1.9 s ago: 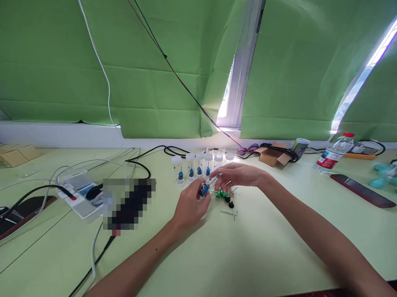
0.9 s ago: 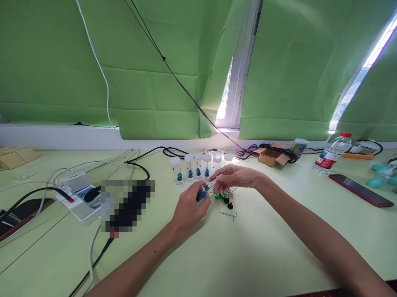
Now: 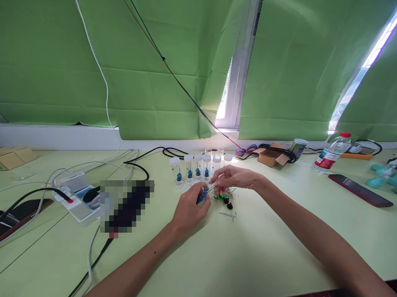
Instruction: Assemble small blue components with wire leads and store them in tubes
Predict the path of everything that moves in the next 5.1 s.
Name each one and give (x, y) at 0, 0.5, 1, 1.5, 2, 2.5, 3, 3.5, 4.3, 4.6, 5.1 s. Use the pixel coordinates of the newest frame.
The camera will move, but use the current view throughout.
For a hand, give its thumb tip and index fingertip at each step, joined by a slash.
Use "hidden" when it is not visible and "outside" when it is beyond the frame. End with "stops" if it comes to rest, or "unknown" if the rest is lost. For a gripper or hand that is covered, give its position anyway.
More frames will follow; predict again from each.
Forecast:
clear plastic tube: (203, 193) (204, 194) (204, 195) (204, 194) (200, 192) (195, 189) (205, 196) stops
left hand: (206, 197)/(208, 187) (206, 197)/(208, 188) (206, 197)/(209, 188) (206, 198)/(209, 189) (206, 192)/(205, 186) (203, 185)/(197, 181) (210, 189)/(202, 186) (212, 193)/(205, 185) (199, 183)/(204, 180) stops
right hand: (219, 185)/(212, 185) (218, 187)/(213, 186) (217, 188)/(214, 186) (216, 188)/(215, 187) (213, 178)/(213, 186) (211, 183)/(213, 189) (216, 188)/(216, 191) (220, 187)/(218, 190) (218, 189)/(218, 195) stops

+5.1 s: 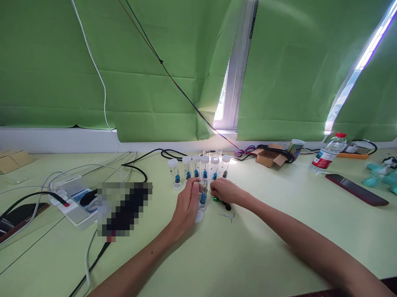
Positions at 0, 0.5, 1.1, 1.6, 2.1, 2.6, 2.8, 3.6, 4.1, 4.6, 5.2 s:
thin metal pin: hidden (210, 191) (210, 187) (209, 176) (207, 180) (207, 179) (207, 179) (206, 182) (206, 181) (206, 182) hidden
left hand: (196, 184)/(202, 183) (196, 184)/(202, 183) (199, 185)/(203, 184) (207, 191)/(204, 183) (209, 192)/(205, 183) (209, 194)/(206, 183) (209, 195)/(206, 183) (210, 196)/(206, 184) (209, 196)/(206, 184) (210, 196)/(206, 184) (214, 198)/(210, 187)
right hand: (214, 192)/(214, 195) (216, 191)/(215, 195) (212, 182)/(212, 185) (211, 170)/(213, 172) (208, 173)/(211, 172) (209, 173)/(209, 168) (209, 173)/(206, 166) (209, 177)/(207, 174) (209, 175)/(207, 174) (207, 174)/(207, 177) (207, 175)/(208, 179)

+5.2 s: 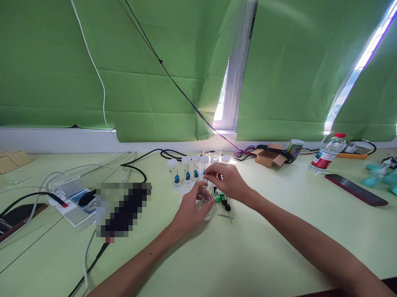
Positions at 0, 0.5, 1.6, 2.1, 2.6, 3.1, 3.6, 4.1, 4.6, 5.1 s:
clear plastic tube: (207, 200) (207, 201) (187, 186) (188, 187) (193, 187) (196, 190) (199, 193) (201, 197) stops
white tube cap: hidden hidden (195, 220) (198, 213) (207, 174) (205, 173) (209, 176) (213, 181) stops
blue component with lead: hidden hidden (185, 193) (186, 194) (189, 194) (193, 196) (196, 198) (198, 202) (199, 202) (200, 200)
left hand: (213, 198)/(209, 187) (213, 199)/(209, 188) (194, 182)/(186, 171) (195, 183)/(187, 172) (200, 185)/(193, 174) (204, 189)/(200, 178) (206, 193)/(206, 180) (209, 197)/(210, 190) (210, 198)/(211, 189) (209, 197)/(208, 181)
right hand: (206, 176)/(207, 179) (206, 176)/(207, 179) (197, 232)/(192, 216) (200, 222)/(195, 214) (206, 178)/(208, 175) (205, 174)/(203, 171) (203, 178)/(210, 182) (203, 180)/(215, 186) (205, 182)/(217, 188) (210, 178)/(219, 185)

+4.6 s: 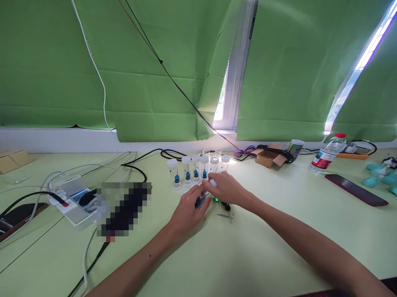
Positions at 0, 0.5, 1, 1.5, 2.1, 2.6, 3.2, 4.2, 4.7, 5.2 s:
white tube cap: (213, 182) (214, 180) (220, 173) stops
left hand: (209, 198)/(211, 189) (209, 197)/(208, 181) (208, 195)/(207, 180) (209, 197)/(207, 183) stops
right hand: (205, 181)/(216, 188) (209, 178)/(218, 184) (212, 170)/(220, 179) (207, 178)/(215, 181) (211, 174)/(218, 180) (214, 175)/(219, 180) (212, 172)/(218, 180) (207, 177)/(215, 179) (209, 178)/(216, 181) (210, 178)/(216, 181)

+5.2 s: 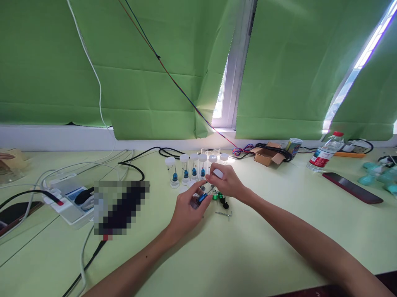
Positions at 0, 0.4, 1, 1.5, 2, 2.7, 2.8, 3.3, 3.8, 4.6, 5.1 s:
left hand: (211, 196)/(208, 183) (211, 196)/(208, 183) (212, 196)/(208, 184) (211, 196)/(208, 184) (208, 190)/(208, 183) (208, 191)/(210, 185) (209, 191)/(210, 185) (210, 191)/(211, 185) (210, 192)/(211, 187) (209, 190)/(211, 186) (203, 185)/(208, 190)
right hand: (207, 176)/(214, 179) (208, 176)/(214, 179) (208, 176)/(214, 179) (207, 176)/(214, 179) (203, 180)/(204, 170) (207, 175)/(212, 178) (208, 175)/(213, 178) (209, 174)/(214, 178) (209, 175)/(213, 179) (205, 175)/(210, 176) (203, 178)/(203, 169)

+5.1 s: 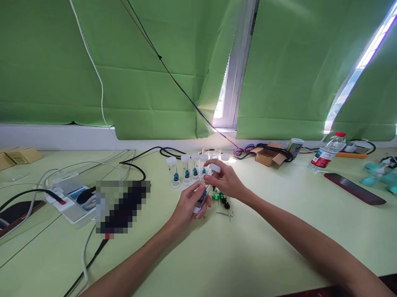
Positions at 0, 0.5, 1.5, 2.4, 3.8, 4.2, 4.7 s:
clear plastic tube: (202, 198) (204, 196) (206, 193) (235, 167) (232, 171) stops
white tube cap: (215, 168) (215, 170) (213, 170) (239, 150) (235, 158) stops
blue component with lead: (202, 198) (204, 199) (205, 198) (234, 171) (231, 175) stops
left hand: (205, 184)/(210, 190) (207, 186)/(212, 188) (204, 185)/(211, 195) (204, 187)/(211, 195) (209, 192)/(212, 201) stops
right hand: (204, 178)/(205, 169) (204, 179)/(207, 171) (202, 180)/(206, 174) (231, 157)/(237, 154) (230, 169)/(233, 161) (230, 169)/(232, 159) (233, 166)/(237, 149)

